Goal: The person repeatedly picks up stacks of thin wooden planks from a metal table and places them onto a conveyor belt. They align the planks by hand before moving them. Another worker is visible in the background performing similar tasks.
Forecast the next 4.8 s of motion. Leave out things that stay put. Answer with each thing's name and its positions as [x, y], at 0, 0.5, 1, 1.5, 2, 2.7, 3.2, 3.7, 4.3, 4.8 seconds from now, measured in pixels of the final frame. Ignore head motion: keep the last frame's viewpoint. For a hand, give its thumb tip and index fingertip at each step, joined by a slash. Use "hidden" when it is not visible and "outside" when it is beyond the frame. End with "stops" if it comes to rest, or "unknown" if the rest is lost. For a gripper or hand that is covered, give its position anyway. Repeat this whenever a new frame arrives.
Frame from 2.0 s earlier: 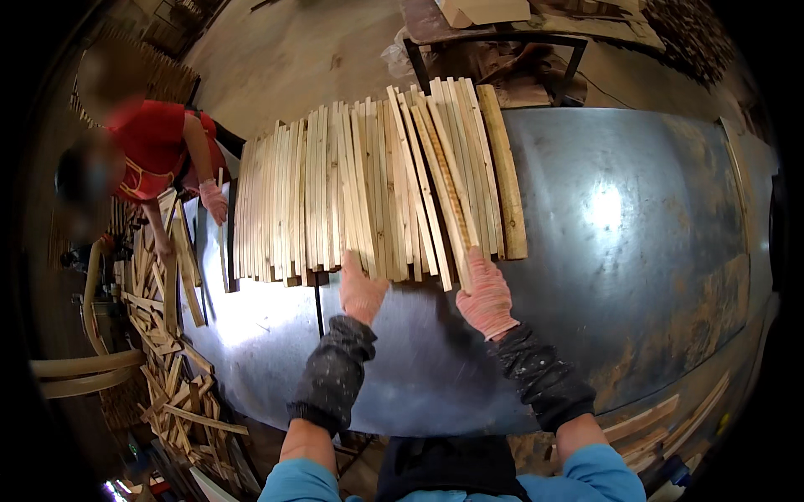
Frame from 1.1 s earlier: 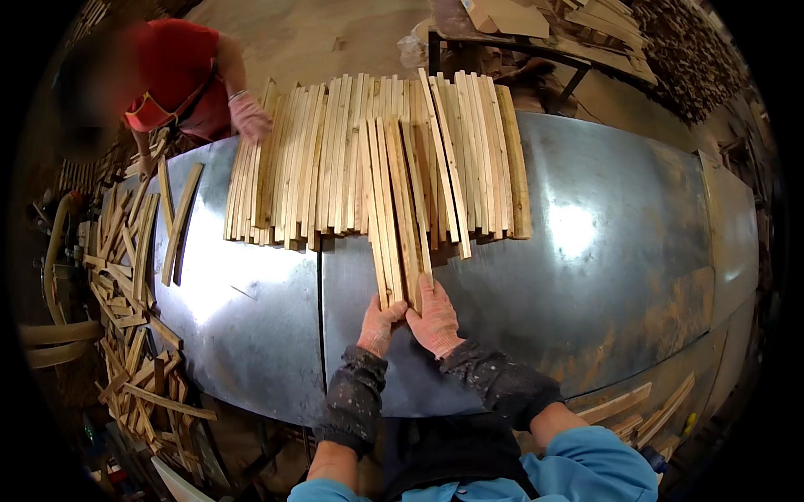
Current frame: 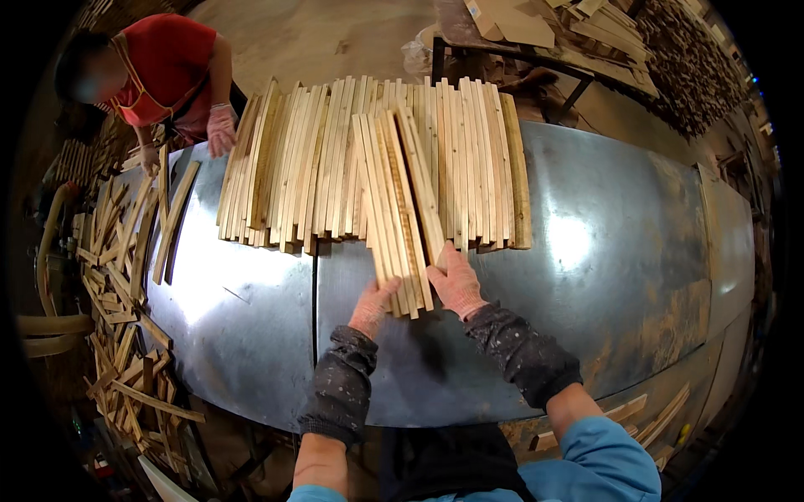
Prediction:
bundle of thin wooden planks: [397, 207] [413, 254] [561, 388] [607, 484] [614, 482] [628, 464] [620, 466] [620, 466] hidden hidden
left hand: [398, 277]/[394, 272] [418, 336]/[409, 312] [489, 424]/[490, 385] [568, 485]/[597, 453] [616, 464]/[623, 450] [630, 456]/[642, 441] [493, 415]/[486, 402] [397, 384]/[396, 375] [380, 259]/[352, 254] [375, 245]/[345, 240]
right hand: [432, 259]/[449, 239] [429, 315]/[441, 303] [505, 420]/[523, 409] [569, 477]/[565, 477] [609, 457]/[597, 461] [600, 453]/[600, 446] [568, 431]/[569, 421] [497, 388]/[501, 390] [521, 225]/[537, 215] [508, 206]/[517, 195]

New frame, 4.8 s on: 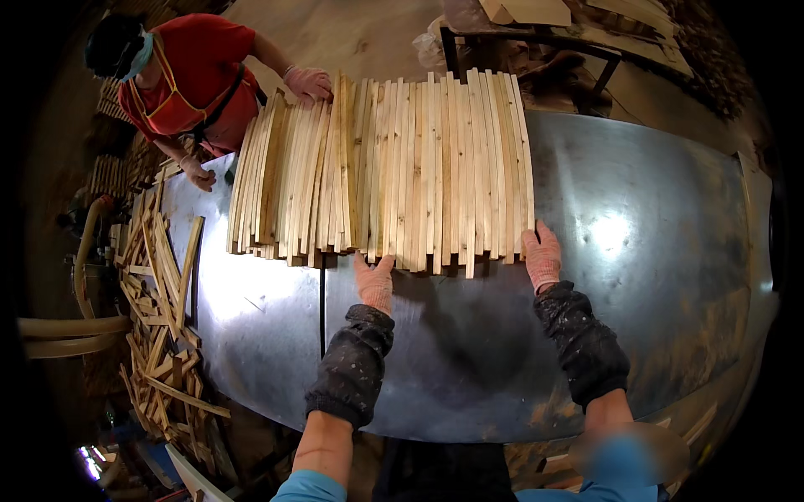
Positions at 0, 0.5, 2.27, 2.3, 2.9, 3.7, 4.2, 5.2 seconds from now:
wide stack of thin wooden planks: [446, 172] [462, 171] [489, 332] [493, 334] [394, 431] [261, 463] [227, 462] [217, 481]
left hand: [385, 257]/[358, 248] [418, 251]/[395, 241] [429, 356]/[425, 328] [431, 360]/[427, 331] [384, 464]/[351, 431] [265, 474]/[264, 463] [228, 465]/[227, 467] [219, 482]/[213, 479]
right hand: [529, 230]/[542, 218] [545, 190]/[562, 183] [569, 346]/[578, 324] [571, 347]/[579, 324] [511, 408]/[498, 355] [265, 433]/[256, 413] [230, 444]/[226, 429] [220, 471]/[218, 458]

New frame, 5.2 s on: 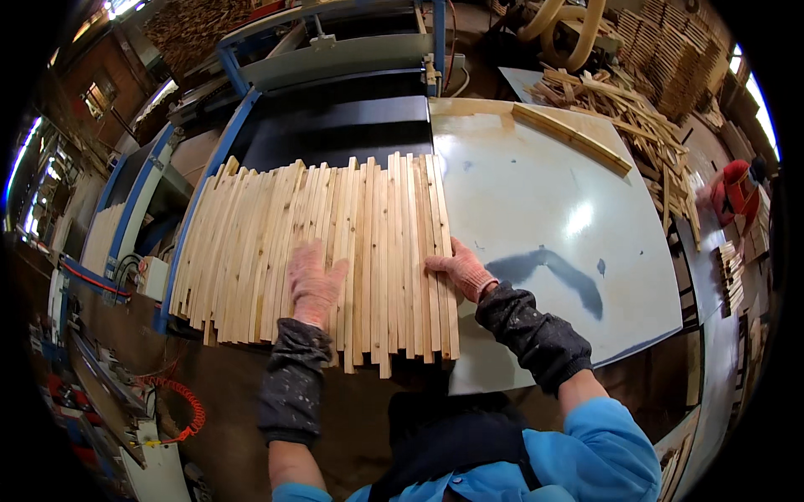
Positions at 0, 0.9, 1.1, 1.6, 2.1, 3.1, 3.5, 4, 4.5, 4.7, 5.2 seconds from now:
long yellowish wooden plank: hidden [333, 258] [298, 274] [314, 270] [330, 263] [446, 257] [462, 266] [611, 363] outside outside outside
narrow wooden plank: [446, 255] [460, 263] [438, 266] [446, 255] [489, 228] [496, 262] [496, 262] [496, 262] hidden hidden hidden
left hand: [345, 262]/[317, 242] [341, 249]/[344, 259] [302, 264]/[308, 275] [322, 264]/[326, 270] [332, 249]/[339, 255] [149, 262]/[126, 255] [177, 268]/[176, 253] [491, 390]/[502, 375] [572, 410]/[572, 405] [588, 421]/[588, 416] [558, 454]/[555, 447]
right hand: [427, 261]/[434, 244] [446, 270]/[449, 249] [421, 271]/[432, 252] [437, 242]/[443, 248] [476, 259]/[500, 229] [441, 322]/[448, 317] [447, 353]/[464, 316] [554, 423]/[579, 399] [549, 498]/[547, 497] outside outside

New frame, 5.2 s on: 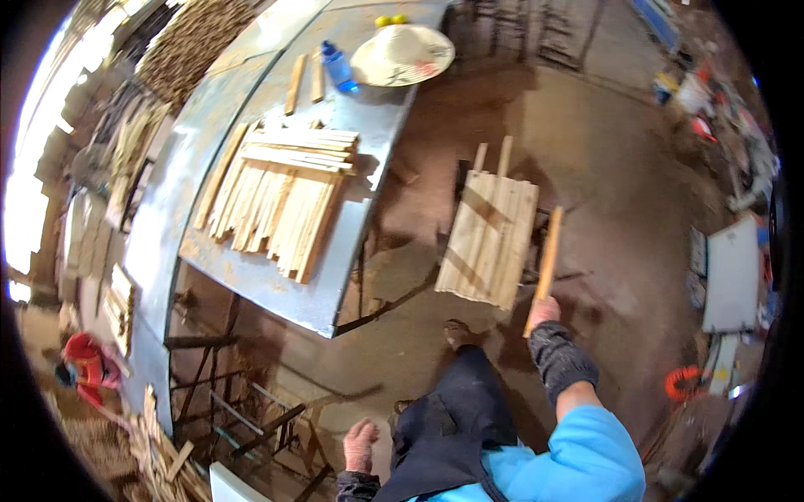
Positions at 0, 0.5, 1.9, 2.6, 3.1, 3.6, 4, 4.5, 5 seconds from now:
long yellowish wooden plank: [546, 271] [531, 251] hidden hidden hidden hidden hidden hidden hidden
small bunch of orange-toned planks: hidden hidden [117, 309] [117, 309] [117, 309] [117, 309] [116, 309] [122, 285] [135, 277]
left hand: [370, 425]/[369, 420] [397, 428]/[393, 428] [285, 409]/[289, 409] [204, 361]/[212, 361] [155, 340]/[157, 345] [154, 342]/[157, 350] [135, 337]/[134, 345] [125, 325]/[118, 333] [124, 326]/[118, 333]
right hand: [536, 299]/[537, 302] [527, 272]/[525, 273] [300, 340]/[311, 336] [186, 306]/[191, 302] [157, 312]/[162, 305] [123, 319]/[123, 303] [124, 319]/[124, 306] [136, 291]/[134, 279] [158, 289]/[152, 276]

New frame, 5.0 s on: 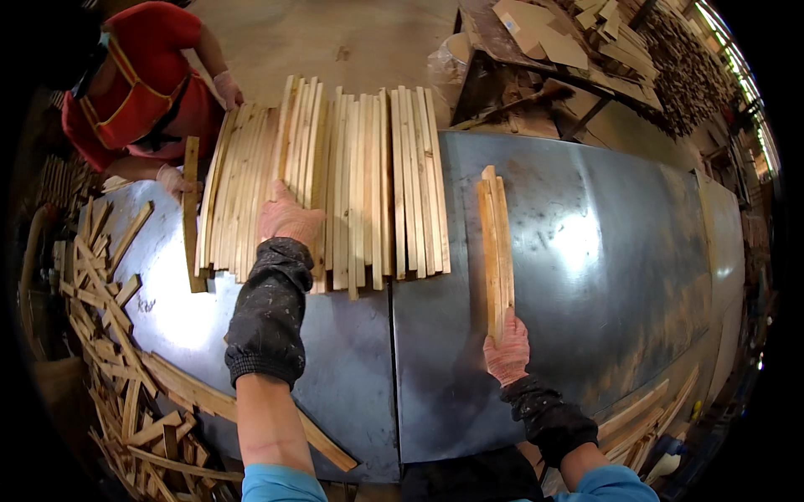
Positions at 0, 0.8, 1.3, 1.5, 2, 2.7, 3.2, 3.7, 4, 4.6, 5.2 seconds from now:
small bunch of orange-toned planks: [498, 255] [456, 380] outside [312, 500] [298, 446] [333, 474] stops
bunch of pale wooden planks: [299, 169] [333, 497] outside outside outside outside outside outside [606, 494] [607, 481] [607, 486]
left hand: [318, 219]/[276, 184] outside/[342, 501] outside outside outside outside outside outside [604, 478]/[619, 478] [603, 479]/[621, 473] [515, 497]/[503, 477]
right hand: [490, 339]/[512, 309] [481, 416]/[489, 382] outside/[378, 495] [363, 491]/[341, 478] [338, 442]/[324, 431] outside/[400, 495] outside outside outside outside outside/[543, 490]

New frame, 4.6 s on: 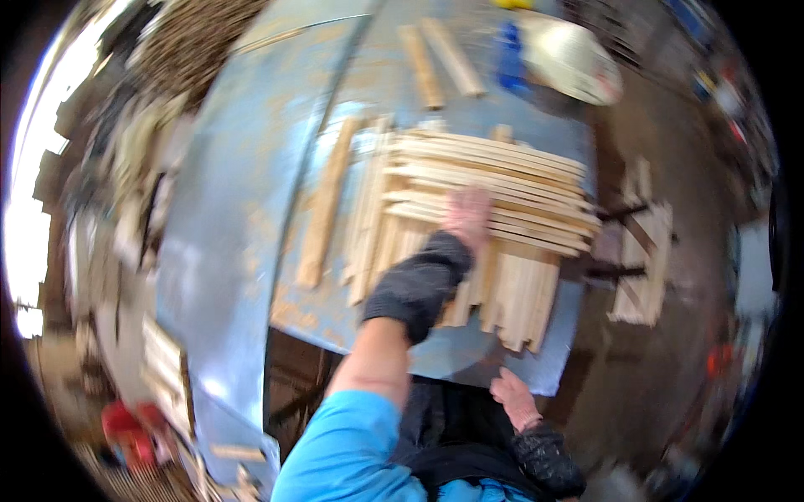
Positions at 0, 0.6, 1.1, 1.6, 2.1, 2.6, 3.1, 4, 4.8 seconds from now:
small bunch of rough yellowish planks: hidden [159, 384] [159, 384] [159, 384] [159, 383] [160, 378] [173, 369] [173, 364] [227, 373]
medium stack of thin wooden planks: [166, 358] [166, 358] [166, 358] [166, 358] [166, 358] [166, 358] [169, 364] [176, 359] [223, 371]
left hand: [486, 222]/[486, 186] [343, 387]/[331, 380] [293, 431]/[296, 428] [237, 410]/[244, 414] [187, 392]/[182, 408] [181, 390]/[183, 397] [192, 394]/[195, 409] [189, 384]/[191, 393] [259, 409]/[259, 416]
right hand: [495, 386]/[497, 370] [438, 352]/[440, 328] [317, 397]/[317, 378] [253, 371]/[256, 357] [214, 342]/[212, 327] [202, 348]/[202, 333] [193, 355]/[191, 335] [188, 342]/[189, 325] [265, 359]/[269, 334]

